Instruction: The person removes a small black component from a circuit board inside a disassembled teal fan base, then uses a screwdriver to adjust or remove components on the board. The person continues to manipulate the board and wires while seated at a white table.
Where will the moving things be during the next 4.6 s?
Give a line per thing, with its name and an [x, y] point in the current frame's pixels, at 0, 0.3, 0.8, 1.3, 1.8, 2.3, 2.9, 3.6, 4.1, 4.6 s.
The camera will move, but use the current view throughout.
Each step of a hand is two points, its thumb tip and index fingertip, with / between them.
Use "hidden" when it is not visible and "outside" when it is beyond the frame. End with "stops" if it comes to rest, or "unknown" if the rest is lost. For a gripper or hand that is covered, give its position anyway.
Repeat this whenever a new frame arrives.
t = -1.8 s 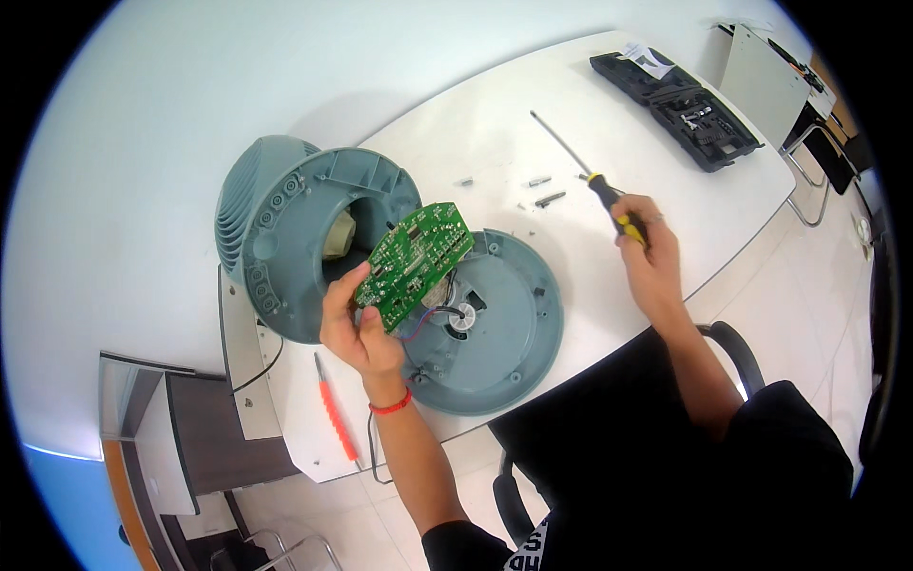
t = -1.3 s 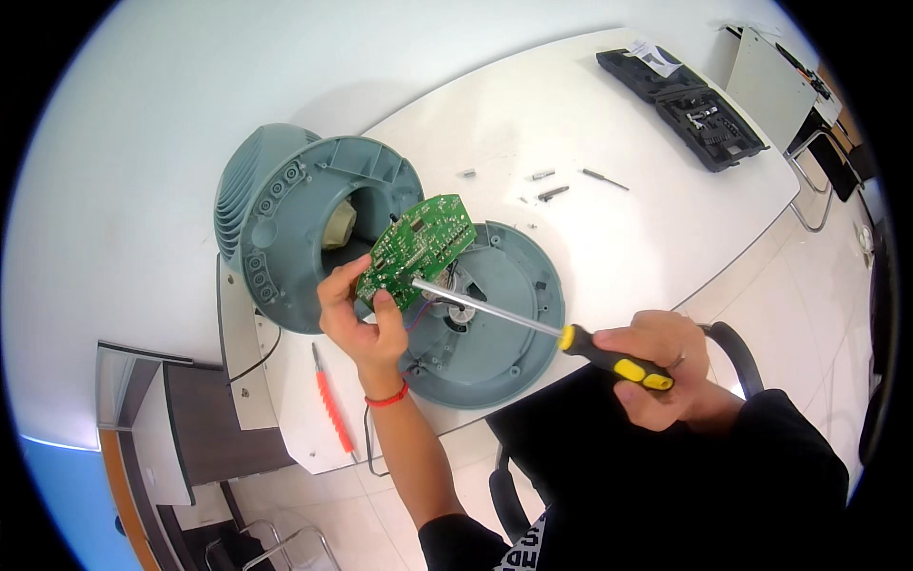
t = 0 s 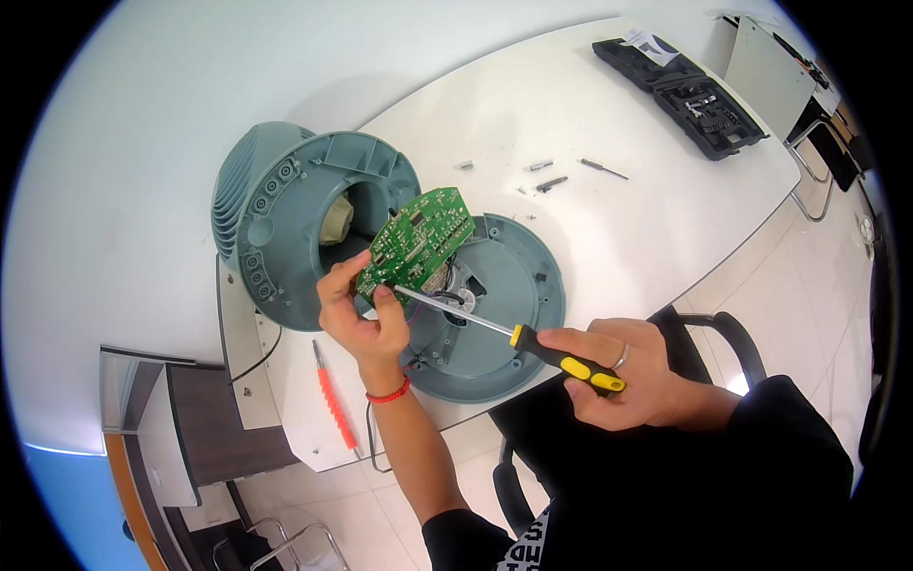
right hand: [571, 383]/[548, 333] [571, 391]/[585, 358] [574, 384]/[578, 371] [587, 387]/[611, 349] [584, 402]/[631, 357] [588, 401]/[653, 327] [584, 390]/[664, 327] [602, 368]/[602, 335] [588, 375]/[626, 320] [587, 384]/[638, 329]

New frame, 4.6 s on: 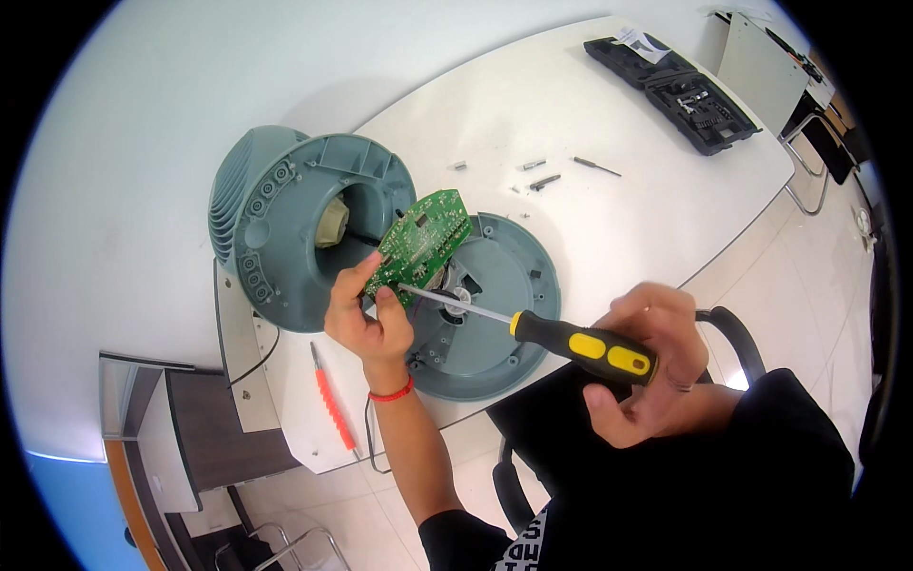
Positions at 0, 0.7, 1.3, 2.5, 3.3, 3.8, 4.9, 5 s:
black and yellow screwdriver: [521, 324] [521, 329] [525, 333] [674, 165] stops
green circuit board: [418, 244] [419, 244] [426, 246] [411, 247] [376, 244] [381, 249] [404, 249] [410, 263]
left hand: [376, 287]/[367, 255] [379, 285]/[367, 252] [384, 285]/[377, 253] [359, 279]/[342, 251] [324, 281]/[303, 257] [328, 290]/[319, 258] [371, 284]/[338, 262] [380, 297]/[350, 274]
right hand: [582, 379]/[630, 322] [583, 379]/[613, 336] [580, 383]/[599, 345] [690, 197]/[695, 173] [522, 181]/[519, 180] [519, 203]/[514, 200] [516, 218]/[505, 212] [512, 226]/[499, 216]

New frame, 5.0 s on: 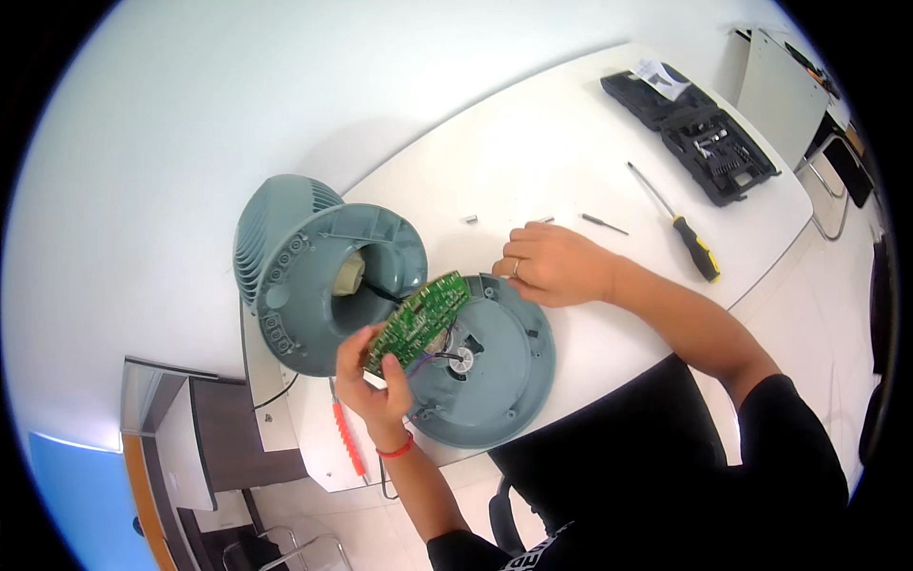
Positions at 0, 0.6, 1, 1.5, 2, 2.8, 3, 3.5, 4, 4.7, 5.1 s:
green circuit board: [418, 323] [477, 358] [473, 356] [491, 361] [500, 368] [484, 354] [448, 338] [381, 322] [367, 327] [370, 316] [373, 297]
small round black component: hidden [415, 317] [415, 317] [415, 317] [430, 346] [435, 294] [395, 273] [309, 295] [305, 300] [302, 290] [301, 288]
teal fan body: [327, 274] [327, 274] [327, 274] [327, 274] [327, 274] [327, 274] [327, 274] [327, 274] [327, 274] [327, 274] [306, 260]
left hand: [390, 352]/[363, 331] [437, 405]/[430, 390] [429, 402]/[426, 397] [458, 410]/[451, 402] [479, 415]/[463, 393] [511, 430]/[489, 433] [527, 422]/[501, 418] [508, 424]/[499, 413] [314, 337]/[303, 329] [314, 300]/[307, 300] [311, 298]/[309, 299]
right hand: [517, 285]/[505, 275] [514, 316]/[493, 305] [514, 318]/[492, 311] [469, 306]/[457, 296] [445, 341]/[431, 328] [459, 294]/[428, 277] [419, 272]/[386, 250] [325, 287]/[301, 276] [318, 291]/[299, 275] [318, 284]/[302, 263] [317, 274]/[278, 247]

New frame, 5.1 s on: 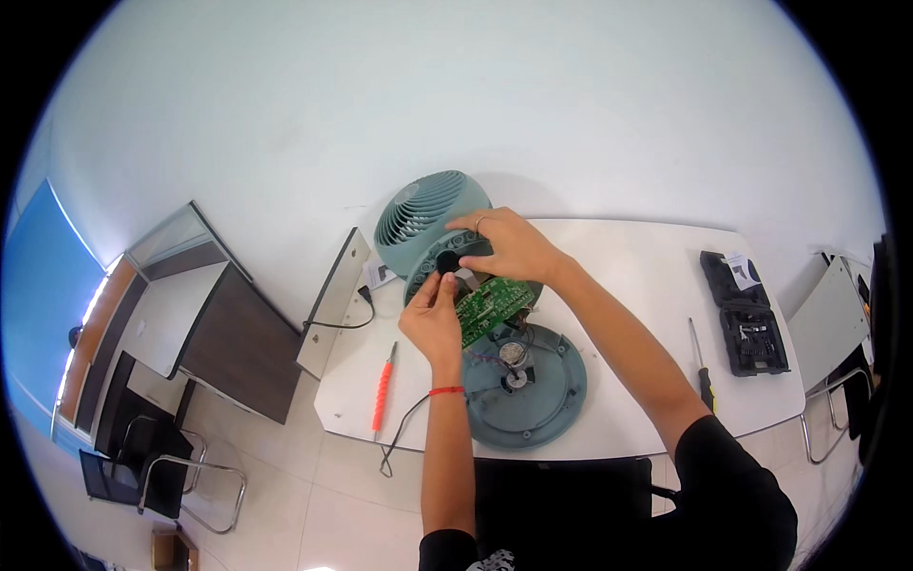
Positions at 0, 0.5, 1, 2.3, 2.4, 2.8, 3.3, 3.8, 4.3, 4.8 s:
green circuit board: [492, 304] [489, 308] [488, 306] [462, 309] [456, 310] [423, 298] [397, 287] [389, 302] [379, 305] [409, 313]
small round black component: [448, 263] [446, 263] [444, 261] [427, 264] [422, 263] [402, 251] [389, 242] [378, 257] [364, 264] [393, 261]
round teal base plate: [518, 385] [518, 385] [518, 385] [518, 385] [518, 387] [514, 384] [472, 386] [454, 395] [494, 400] [494, 400]
teal fan body: [454, 247] [452, 247] [451, 247] [469, 255] [466, 257] [457, 257] [450, 252] [445, 256] [436, 257] [454, 256]
left hand: [447, 274]/[437, 274] [445, 275]/[436, 278] [442, 266]/[412, 250] [426, 263]/[408, 244] [422, 262]/[405, 243] [406, 249]/[392, 232] [391, 238]/[385, 221] [380, 253]/[376, 239] [366, 260]/[360, 244] [395, 264]/[384, 243]
right hand: [469, 262]/[454, 225] [464, 261]/[457, 233] [456, 258]/[458, 233] [603, 407]/[607, 391] [570, 413]/[579, 393] [549, 397]/[551, 391] [489, 420]/[492, 409] [473, 455]/[470, 424] [516, 454]/[511, 433] [554, 449]/[553, 431]

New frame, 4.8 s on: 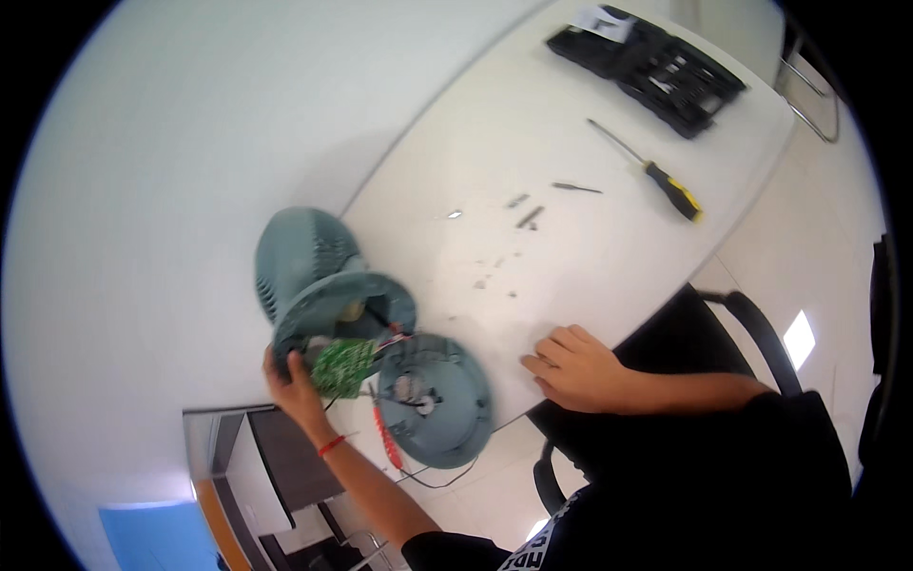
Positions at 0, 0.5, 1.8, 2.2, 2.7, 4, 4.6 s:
green circuit board: [342, 367] [371, 323] [366, 336] [366, 331] [371, 325] [361, 336] [360, 342]
small round black component: [292, 348] [312, 293] [312, 302] [313, 305] [314, 304] [306, 328] [305, 325]
teal fan body: [327, 291] [321, 280] [306, 300] [305, 294] [304, 295] [301, 302] [289, 310]
left hand: [293, 352]/[276, 342] [310, 306]/[291, 299] [314, 316]/[290, 309] [324, 313]/[294, 299] [323, 315]/[291, 304] [314, 327]/[294, 320] [312, 328]/[291, 321]
right hand: [549, 378]/[534, 364] [530, 337]/[525, 333] [328, 298]/[343, 285] [328, 290]/[339, 281] [327, 289]/[331, 282] [309, 299]/[301, 299] [308, 313]/[302, 310]

